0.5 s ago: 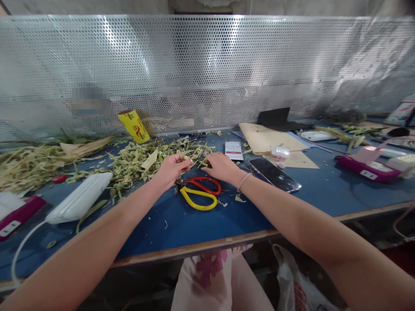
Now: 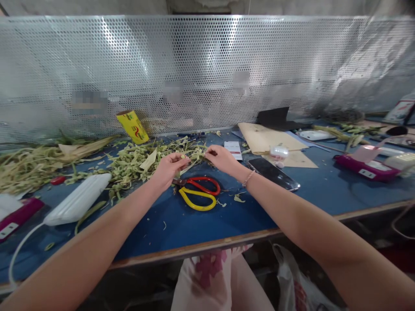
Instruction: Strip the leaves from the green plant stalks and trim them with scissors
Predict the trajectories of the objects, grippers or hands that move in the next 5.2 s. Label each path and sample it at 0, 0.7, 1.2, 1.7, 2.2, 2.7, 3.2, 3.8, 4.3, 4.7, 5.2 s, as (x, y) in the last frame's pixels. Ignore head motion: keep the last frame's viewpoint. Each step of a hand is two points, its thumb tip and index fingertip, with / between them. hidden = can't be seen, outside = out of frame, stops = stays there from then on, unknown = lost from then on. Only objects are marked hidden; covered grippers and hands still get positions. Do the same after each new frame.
small green plant stalk piece: (184, 163) (181, 161) (183, 161) (188, 161) (190, 163) (190, 163) (190, 161) (189, 160) (189, 161) (190, 162) (192, 164)
left hand: (192, 158)/(188, 160) (190, 156)/(184, 154) (190, 156)/(185, 156) (192, 160)/(185, 157) (193, 160)/(188, 159) (192, 157)/(187, 156) (192, 158)/(187, 159) (186, 152)/(181, 155) (186, 152)/(181, 155) (192, 157)/(186, 158) (194, 159)/(188, 160)
right hand: (205, 155)/(207, 159) (202, 153)/(205, 160) (200, 155)/(203, 160) (197, 163)/(200, 165) (196, 162)/(198, 165) (197, 160)/(199, 164) (197, 160)/(199, 164) (197, 164)/(199, 161) (198, 164)/(200, 161) (197, 165)/(199, 162) (195, 168)/(197, 162)

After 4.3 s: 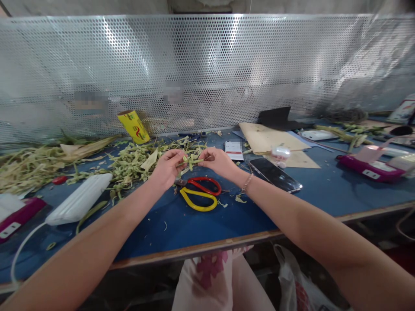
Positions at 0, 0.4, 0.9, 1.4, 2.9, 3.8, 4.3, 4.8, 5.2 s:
left hand: (187, 152)/(182, 155) (192, 157)/(187, 158) (194, 159)/(189, 160) (197, 161)/(191, 162) (197, 165)/(188, 159) (198, 168)/(188, 153) (199, 168)/(190, 155) (201, 166)/(196, 160) (199, 162)/(195, 161)
right hand: (198, 164)/(201, 161) (198, 165)/(200, 162) (196, 168)/(198, 162) (196, 170)/(193, 157) (195, 174)/(189, 159) (195, 175)/(186, 160) (195, 174)/(188, 161) (195, 172)/(187, 162) (194, 170)/(190, 159)

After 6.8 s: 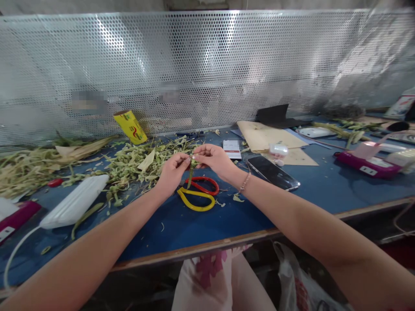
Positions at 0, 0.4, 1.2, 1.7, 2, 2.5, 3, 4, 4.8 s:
left hand: (191, 159)/(191, 162) (191, 161)/(190, 162) (191, 162)/(190, 163) (191, 156)/(191, 160) (196, 160)/(193, 161) (197, 166)/(191, 161) (198, 168)/(192, 162) (195, 165)/(194, 165) (197, 168)/(193, 171)
right hand: (192, 157)/(195, 154) (193, 157)/(196, 154) (191, 159)/(195, 155) (192, 159)/(195, 156) (192, 158)/(196, 155) (193, 159)/(195, 155) (194, 162)/(197, 163) (197, 166)/(206, 170) (195, 169)/(205, 173)

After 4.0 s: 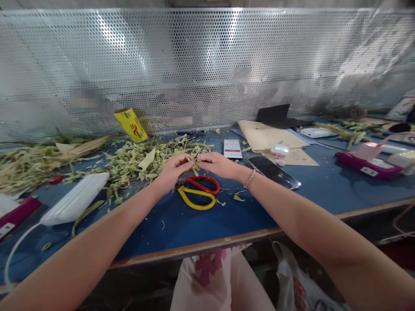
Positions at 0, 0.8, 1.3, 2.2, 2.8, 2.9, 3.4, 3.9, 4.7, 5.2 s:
small green plant stalk piece: (194, 167) (193, 174) (191, 175) (190, 175) (190, 179) (190, 178) (195, 166) (194, 165) stops
left hand: (196, 164)/(195, 164) (198, 167)/(193, 170) (197, 166)/(195, 167) (198, 166)/(194, 168) (198, 172)/(195, 174) (199, 172)/(195, 174) (200, 163)/(194, 169) (197, 167)/(191, 172) (197, 167)/(193, 170) (197, 169)/(194, 155)
right hand: (198, 165)/(206, 169) (196, 168)/(206, 172) (196, 169)/(204, 173) (195, 169)/(203, 173) (194, 173)/(203, 177) (194, 173)/(203, 176) (198, 161)/(205, 166) stops

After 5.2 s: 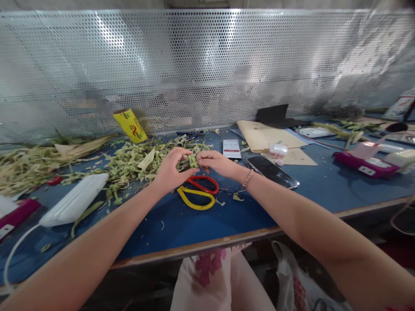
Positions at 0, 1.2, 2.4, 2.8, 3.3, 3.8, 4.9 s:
left hand: (196, 169)/(193, 156) (196, 170)/(195, 161) (200, 168)/(195, 172) (198, 169)/(193, 170) stops

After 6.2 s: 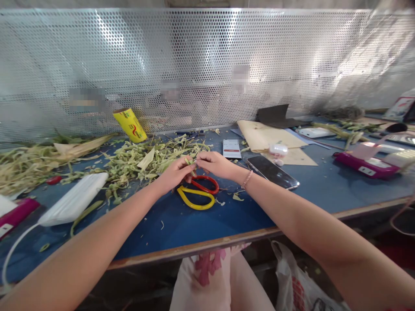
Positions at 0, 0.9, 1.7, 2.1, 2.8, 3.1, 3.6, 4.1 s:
small green plant stalk piece: (190, 161) (171, 156) (172, 156) (175, 155) (179, 158) (179, 156) stops
left hand: (199, 165)/(193, 169) (177, 151)/(174, 155) (178, 152)/(176, 155) (180, 157)/(178, 159) (185, 160)/(182, 162) (185, 159)/(182, 161) (184, 159)/(181, 160) (182, 157)/(180, 157)
right hand: (196, 161)/(202, 168) (197, 195)/(198, 184) (210, 160)/(203, 159) (195, 170)/(189, 161) (195, 171)/(193, 165) (194, 170)/(191, 167) (203, 154)/(201, 156) (214, 144)/(210, 145)

